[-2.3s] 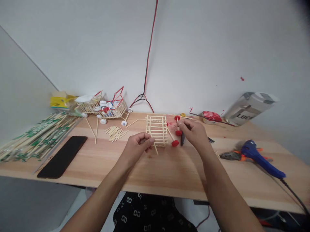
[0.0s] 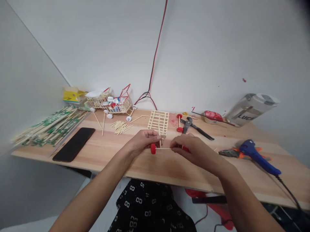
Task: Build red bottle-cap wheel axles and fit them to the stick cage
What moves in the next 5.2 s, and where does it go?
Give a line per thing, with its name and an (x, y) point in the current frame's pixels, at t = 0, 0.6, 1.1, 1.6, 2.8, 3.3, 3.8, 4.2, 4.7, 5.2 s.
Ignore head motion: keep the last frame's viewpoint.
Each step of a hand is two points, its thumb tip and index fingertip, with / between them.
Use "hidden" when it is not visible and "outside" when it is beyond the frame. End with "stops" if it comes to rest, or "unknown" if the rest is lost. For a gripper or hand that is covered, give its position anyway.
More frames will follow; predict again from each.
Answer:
long stick axle with red bottle-cap wheels: (168, 149) (168, 151) (166, 153) (162, 146) (158, 131) stops
bent wooden stick: (160, 137) (161, 141) (160, 143) (156, 136) (152, 123) (154, 122) (154, 120) (155, 117) (153, 121) (153, 120)
left hand: (163, 139)/(160, 140) (166, 140)/(160, 143) (166, 144)/(160, 146) (162, 136)/(156, 138) (156, 120)/(154, 121) (159, 122)/(155, 122) (156, 121)/(154, 124) (156, 116)/(154, 120) (155, 119)/(154, 121) (153, 119)/(152, 122)
right hand: (175, 148)/(173, 152) (172, 152)/(164, 153) (170, 153)/(163, 155) (166, 147)/(159, 147) (162, 131)/(160, 133) stops

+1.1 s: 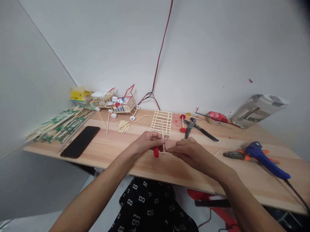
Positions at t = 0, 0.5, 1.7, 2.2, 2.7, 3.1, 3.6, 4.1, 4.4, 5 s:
long stick axle with red bottle-cap wheels: (169, 153) (165, 146) (161, 131) stops
bent wooden stick: (163, 142) (159, 135) (155, 122) (157, 122) (157, 120) (158, 117) (156, 121) stops
left hand: (169, 143)/(163, 145) (165, 135)/(159, 138) (159, 120)/(157, 121) (162, 122)/(158, 122) (159, 120)/(157, 124) (159, 116)/(157, 119) (158, 118)/(158, 121) (157, 119)/(155, 121) stops
right hand: (173, 153)/(166, 154) (169, 146)/(162, 147) (165, 131)/(163, 132) stops

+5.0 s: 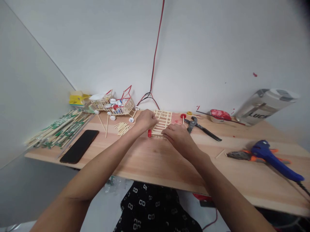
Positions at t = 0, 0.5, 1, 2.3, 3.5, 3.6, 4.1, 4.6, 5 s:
long stick axle with red bottle-cap wheels: (161, 135) (162, 135) (163, 134) (160, 131) (157, 130) stops
left hand: (156, 122)/(155, 124) (161, 118)/(160, 115) (162, 117)/(165, 118) (159, 112)/(158, 114) stops
right hand: (164, 134)/(163, 136) (165, 133)/(164, 136) (165, 133)/(164, 135) (163, 130)/(161, 132) (158, 130)/(160, 132) stops

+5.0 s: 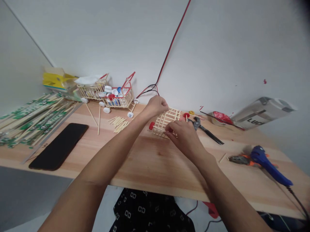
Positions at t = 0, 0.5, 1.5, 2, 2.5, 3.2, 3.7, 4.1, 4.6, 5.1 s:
long stick axle with red bottle-cap wheels: (164, 130) (164, 131) (164, 131) (164, 131) (164, 130) (165, 131) (167, 133) (168, 137) (153, 149) (140, 165)
right hand: (166, 132)/(168, 133) (167, 131)/(168, 132) (168, 130)/(169, 132) (168, 131)/(169, 133) (168, 131)/(169, 133) (168, 132)/(170, 133) (174, 129)/(173, 131) (170, 139)/(172, 135) (172, 150)/(173, 149) (146, 175)/(143, 167)

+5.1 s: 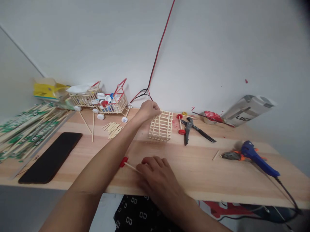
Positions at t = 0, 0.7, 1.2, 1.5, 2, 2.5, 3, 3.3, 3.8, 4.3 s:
long stick axle with red bottle-cap wheels: (136, 169) (156, 151) (156, 164) (159, 158) (183, 160) (179, 136) (176, 135) stops
bent wooden stick: (158, 119) (158, 118) (159, 118) (159, 118) (158, 117) (160, 118) (153, 118) (128, 122) (141, 116) (147, 118)
bent wooden stick: hidden hidden hidden hidden hidden hidden (129, 125) (129, 125) (144, 115) (151, 118)
left hand: (159, 113)/(159, 115) (160, 112)/(159, 114) (160, 112)/(160, 113) (161, 112)/(160, 112) (161, 112)/(160, 114) (162, 113)/(161, 114) (154, 105)/(154, 107) (133, 111)/(133, 113) (144, 114)/(141, 111) (154, 107)/(152, 109)
right hand: (142, 179)/(139, 172) (168, 150)/(165, 148) (182, 131)/(179, 135) (164, 167)/(159, 169) (191, 168)/(183, 167) (177, 138)/(176, 133) (183, 136)/(181, 131) (185, 126)/(182, 121) (185, 125)/(180, 123) (182, 122)/(177, 120)

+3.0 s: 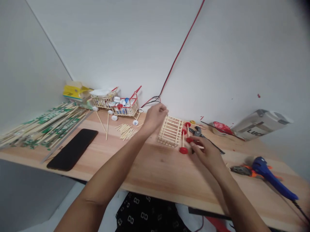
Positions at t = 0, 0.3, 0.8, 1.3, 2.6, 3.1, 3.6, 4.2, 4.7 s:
bent wooden stick: (163, 122) (139, 125) (150, 120) (158, 123) (171, 141) (175, 142) (176, 144) (181, 138) (179, 138)
bent wooden stick: (141, 127) (141, 127) (154, 119) (162, 122) (179, 141) (181, 142) (185, 145) (185, 138) (183, 138)
left hand: (166, 111)/(165, 113) (144, 114)/(144, 117) (154, 119)/(151, 115) (165, 112)/(163, 114) (181, 131)/(176, 127) (181, 132)/(177, 127) (182, 134)/(177, 128) (185, 135)/(184, 141) (184, 135)/(183, 140)
right hand: (191, 143)/(189, 138) (194, 133)/(191, 129) (194, 132)/(189, 130) (191, 129)/(186, 127) (180, 126)/(180, 128) (180, 128)/(180, 128) (179, 129)/(181, 132) (187, 124)/(187, 126) (183, 125)/(184, 128)

